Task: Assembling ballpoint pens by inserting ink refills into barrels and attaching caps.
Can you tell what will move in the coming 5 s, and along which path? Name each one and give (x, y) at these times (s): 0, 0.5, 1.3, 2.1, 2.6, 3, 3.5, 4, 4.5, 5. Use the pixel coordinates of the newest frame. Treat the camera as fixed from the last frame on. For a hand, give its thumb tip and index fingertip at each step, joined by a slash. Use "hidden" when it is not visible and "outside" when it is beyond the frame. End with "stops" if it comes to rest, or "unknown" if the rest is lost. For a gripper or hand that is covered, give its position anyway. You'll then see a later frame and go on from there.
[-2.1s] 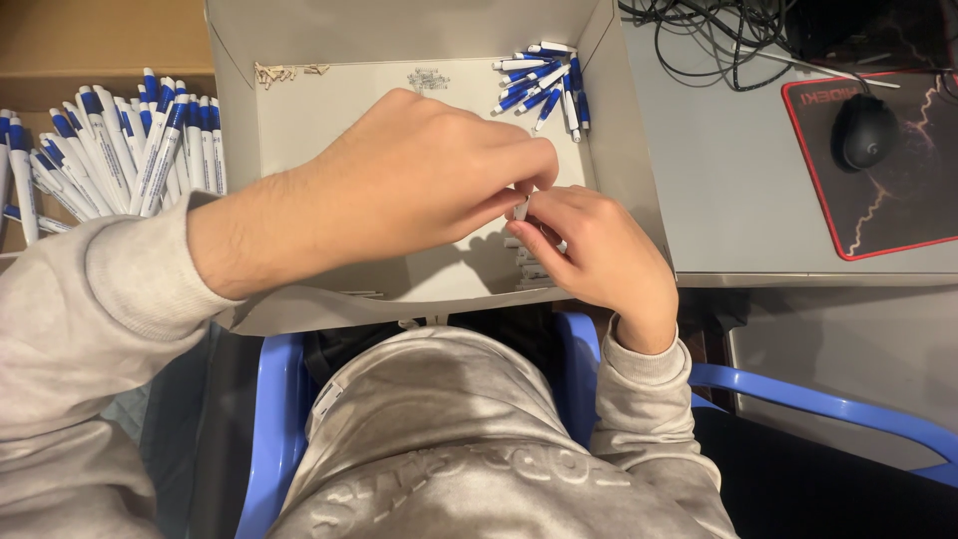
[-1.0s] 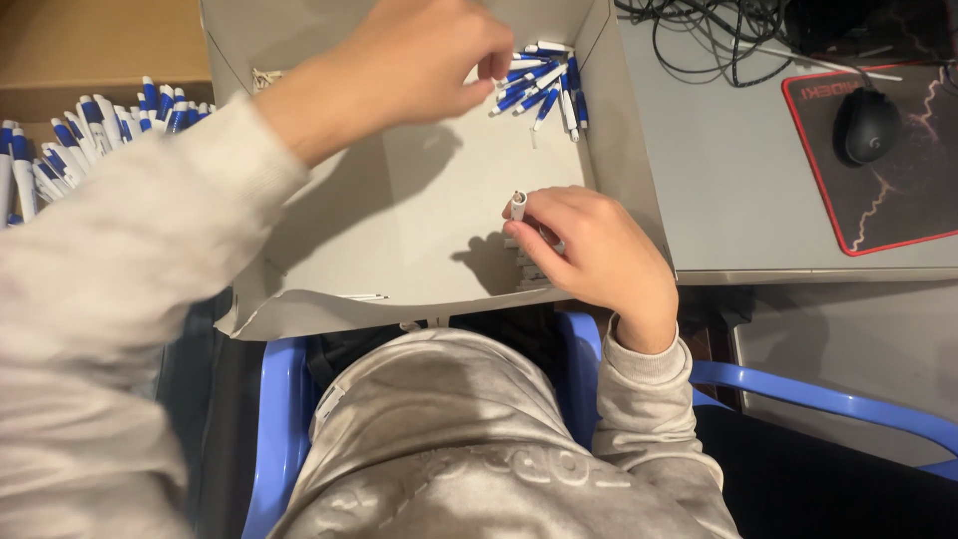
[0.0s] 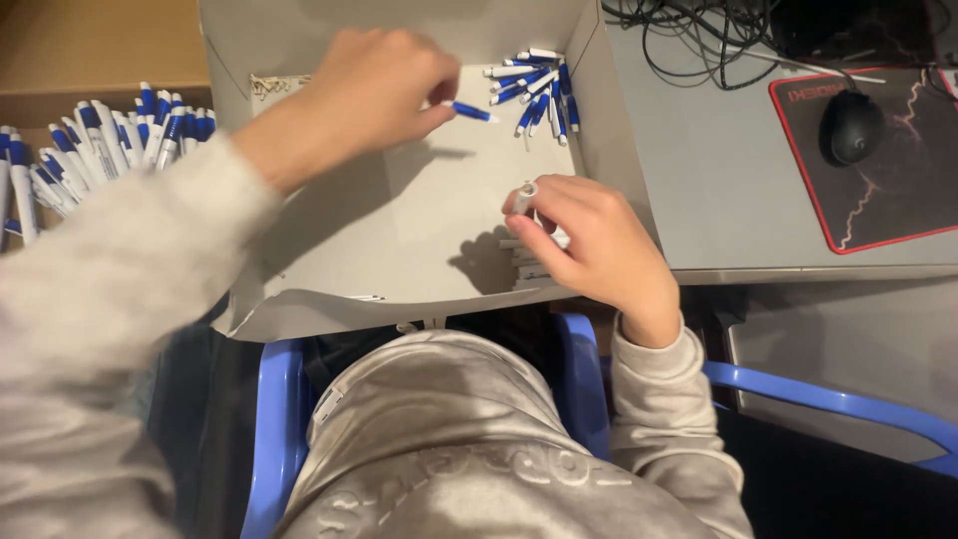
white pen barrel: (530, 205) (526, 163) (501, 200) (494, 197) stops
blue and white pen cap: (470, 111) (389, 158) (412, 185) (420, 204) stops
left hand: (440, 104)/(433, 105) (368, 169)/(355, 167) (372, 192)/(380, 186) (387, 212)/(394, 205) (394, 212)/(410, 188) (398, 213)/(410, 198) stops
right hand: (515, 215)/(524, 225) (519, 174)/(546, 182) (490, 204)/(511, 210) (481, 204)/(499, 209) (497, 205)/(495, 192) (491, 202)/(481, 199) (491, 202)/(474, 195) (494, 197)/(485, 200) (501, 203)/(489, 185) (498, 196)/(489, 198)

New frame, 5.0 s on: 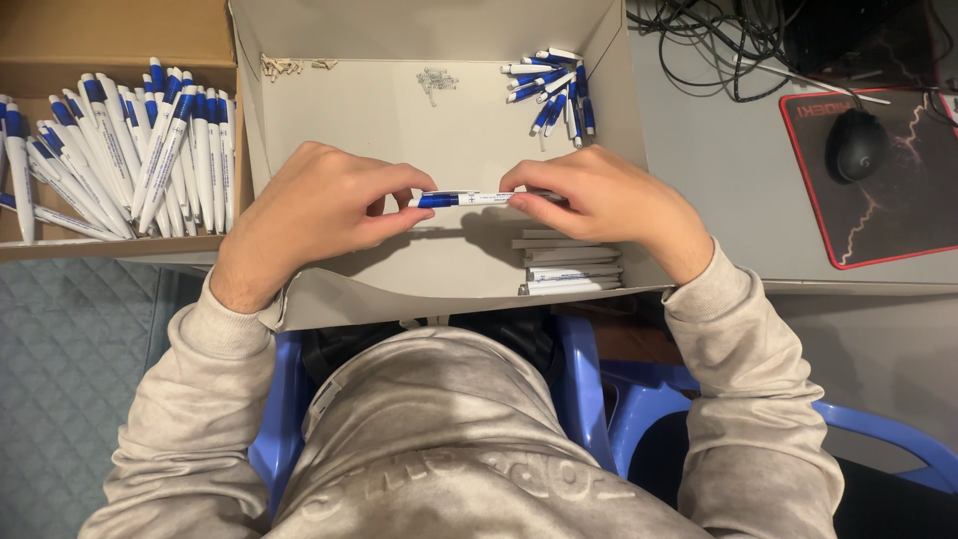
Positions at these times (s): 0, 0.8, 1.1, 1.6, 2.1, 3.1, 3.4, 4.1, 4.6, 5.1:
right hand: (518, 197)/(509, 199) (515, 199)/(504, 202) (524, 208)/(511, 196) (521, 213)/(506, 196) (522, 197)/(510, 201) (541, 183)/(522, 177) (543, 181)/(523, 175) (545, 186)/(542, 173) (544, 183)/(544, 175) (546, 188)/(534, 167)

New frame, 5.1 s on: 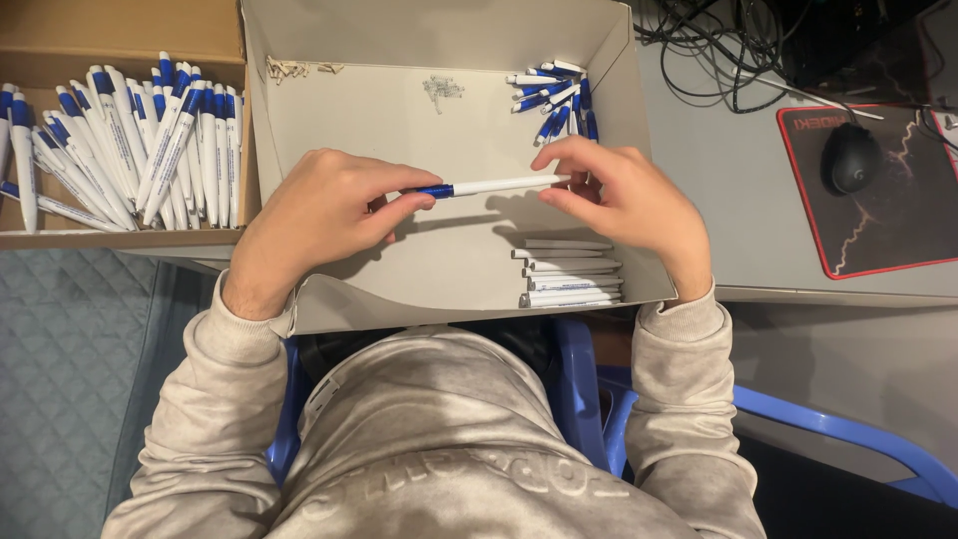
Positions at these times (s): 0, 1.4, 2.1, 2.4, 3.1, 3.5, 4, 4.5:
right hand: (550, 192)/(538, 171) (549, 184)/(546, 181) (545, 188)/(540, 189) (546, 183)/(548, 204) (541, 192)/(549, 206) (540, 189)/(568, 222) (544, 200)/(536, 187) (540, 192)/(554, 215)

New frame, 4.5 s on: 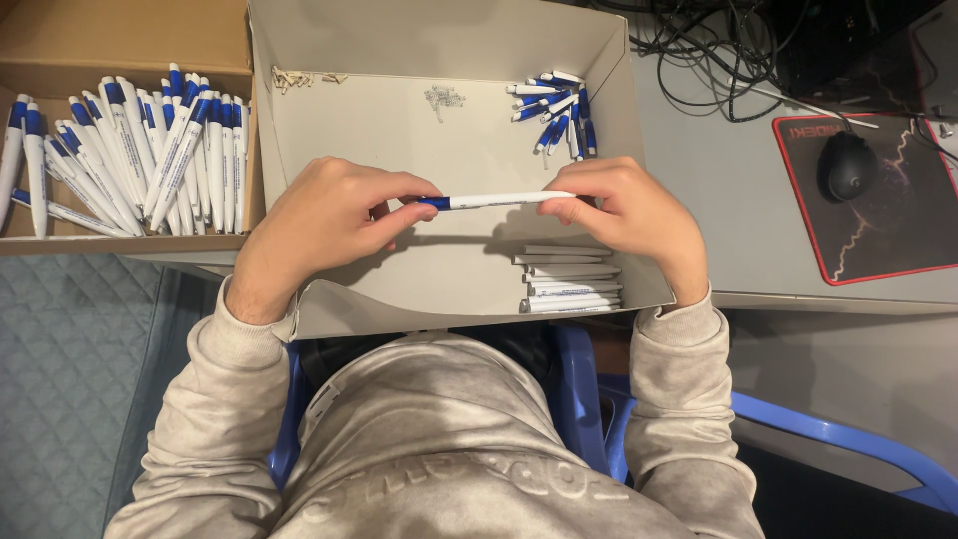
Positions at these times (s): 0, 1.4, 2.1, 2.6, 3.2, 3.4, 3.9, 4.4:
white pen barrel: (509, 199) (431, 163) (114, 96) hidden hidden hidden hidden hidden
blue and white pen cap: (428, 204) (369, 147) (38, 0) hidden hidden hidden hidden hidden
left hand: (421, 206)/(436, 204) (383, 151)/(376, 137) (49, 12)/(89, 70) (170, 78)/(157, 62) (203, 87)/(191, 65) (246, 84)/(245, 94) (346, 294)/(356, 285) (321, 292)/(330, 301)
right hand: (537, 198)/(552, 220) (559, 196)/(538, 191) (569, 202)/(554, 204) (570, 204)/(555, 206) (569, 204)/(553, 205) (568, 204)/(553, 207) (594, 396)/(568, 390) outside

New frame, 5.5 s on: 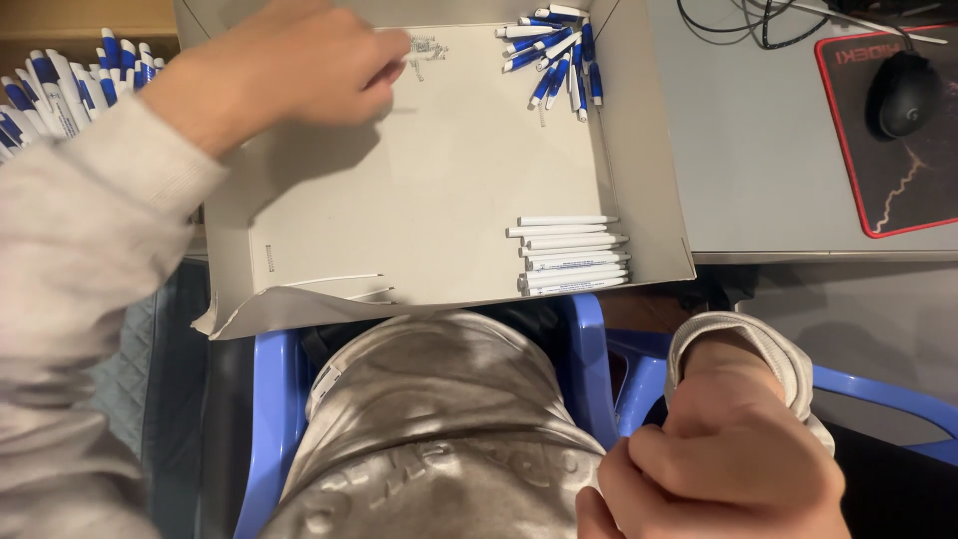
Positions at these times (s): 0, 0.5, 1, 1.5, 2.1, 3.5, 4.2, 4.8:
white pen barrel: (567, 220) (567, 220) (567, 220) (567, 220) (567, 220) (551, 177) (454, 128) (441, 133)
thin white ink refill: hidden (441, 68) (436, 64) (481, 131) (534, 211) (520, 118) (378, 56) (358, 49)
left hand: (375, 83)/(365, 85) (395, 74)/(397, 72) (402, 85)/(396, 76) (478, 128)/(457, 119) (525, 218)/(498, 208) (488, 162)/(492, 159) (395, 138)/(361, 118) (394, 144)/(342, 114)
right hand: (517, 508)/(508, 506) (521, 492)/(517, 490) (520, 479)/(520, 478) (516, 467)/(521, 470) (534, 456)/(543, 464) (560, 442)/(576, 459) (568, 436)/(591, 460) (473, 173)/(523, 164)

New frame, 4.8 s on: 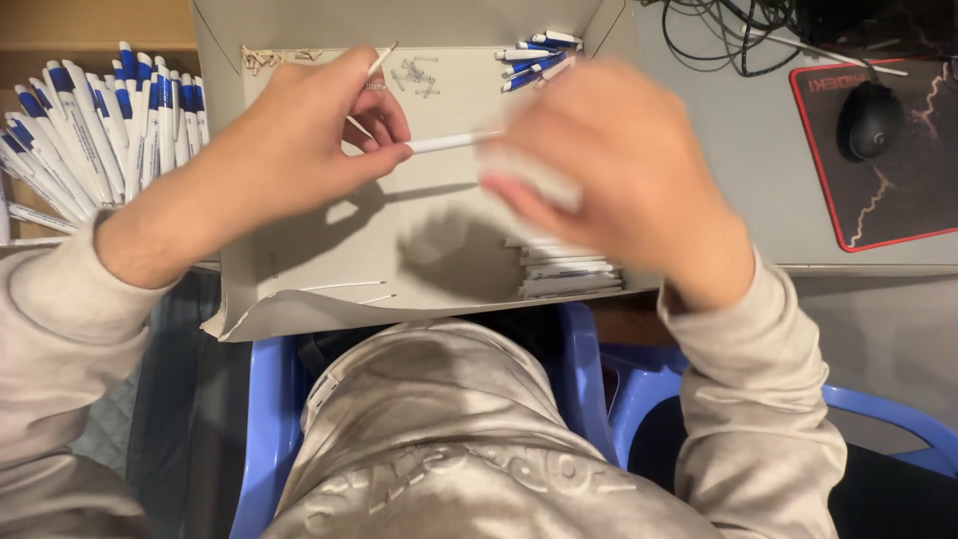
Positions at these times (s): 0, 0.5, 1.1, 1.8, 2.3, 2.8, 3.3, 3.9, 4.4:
white pen barrel: (464, 139) (481, 137) (485, 129) (475, 149) (474, 157) (490, 127) stops
thin white ink refill: (376, 64) (381, 69) (403, 142) (411, 153) (416, 157) (409, 126) (410, 132) stops
left hand: (405, 153)/(359, 124) (410, 114)/(364, 120) (418, 150)/(415, 148) (412, 158)/(424, 153) (416, 158)/(428, 160) (413, 134)/(409, 139) (401, 141)/(412, 146) stops
right hand: (485, 180)/(531, 172) (505, 146)/(497, 151) (486, 145)/(471, 139) (480, 162)/(473, 151) (468, 163)/(457, 153) (494, 140)/(489, 128) stops

